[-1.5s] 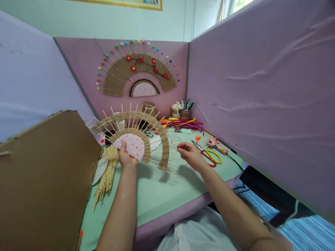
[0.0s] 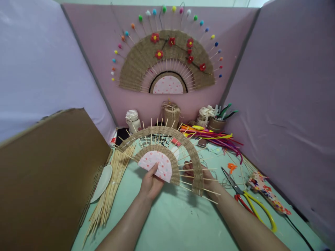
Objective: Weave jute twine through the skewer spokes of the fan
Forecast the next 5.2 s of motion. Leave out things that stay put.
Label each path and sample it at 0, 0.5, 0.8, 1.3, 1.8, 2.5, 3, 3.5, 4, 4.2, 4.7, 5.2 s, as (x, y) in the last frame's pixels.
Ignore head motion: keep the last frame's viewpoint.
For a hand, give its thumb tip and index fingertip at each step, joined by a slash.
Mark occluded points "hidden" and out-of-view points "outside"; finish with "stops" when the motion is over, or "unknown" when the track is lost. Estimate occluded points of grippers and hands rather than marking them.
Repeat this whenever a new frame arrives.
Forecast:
partly woven skewer fan: (159, 153) (161, 163) (158, 158) (146, 153) (140, 154) (140, 155) (150, 144) (154, 150) (149, 149) (146, 150) (145, 150) (148, 149)
jute twine strand: (202, 163) (203, 161) (202, 163) (201, 166) (199, 170) (198, 177) (223, 186) (212, 183) (204, 177) (202, 176) (200, 176) (202, 172)
left hand: (158, 164)/(158, 156) (160, 175)/(158, 168) (157, 170)/(156, 162) (148, 168)/(147, 158) (143, 167)/(141, 157) (144, 166)/(142, 158) (151, 155)/(150, 147) (156, 159)/(153, 153) (151, 159)/(147, 152) stops
right hand: (191, 166)/(192, 167) (190, 166)/(193, 173) (194, 167)/(193, 169) unknown

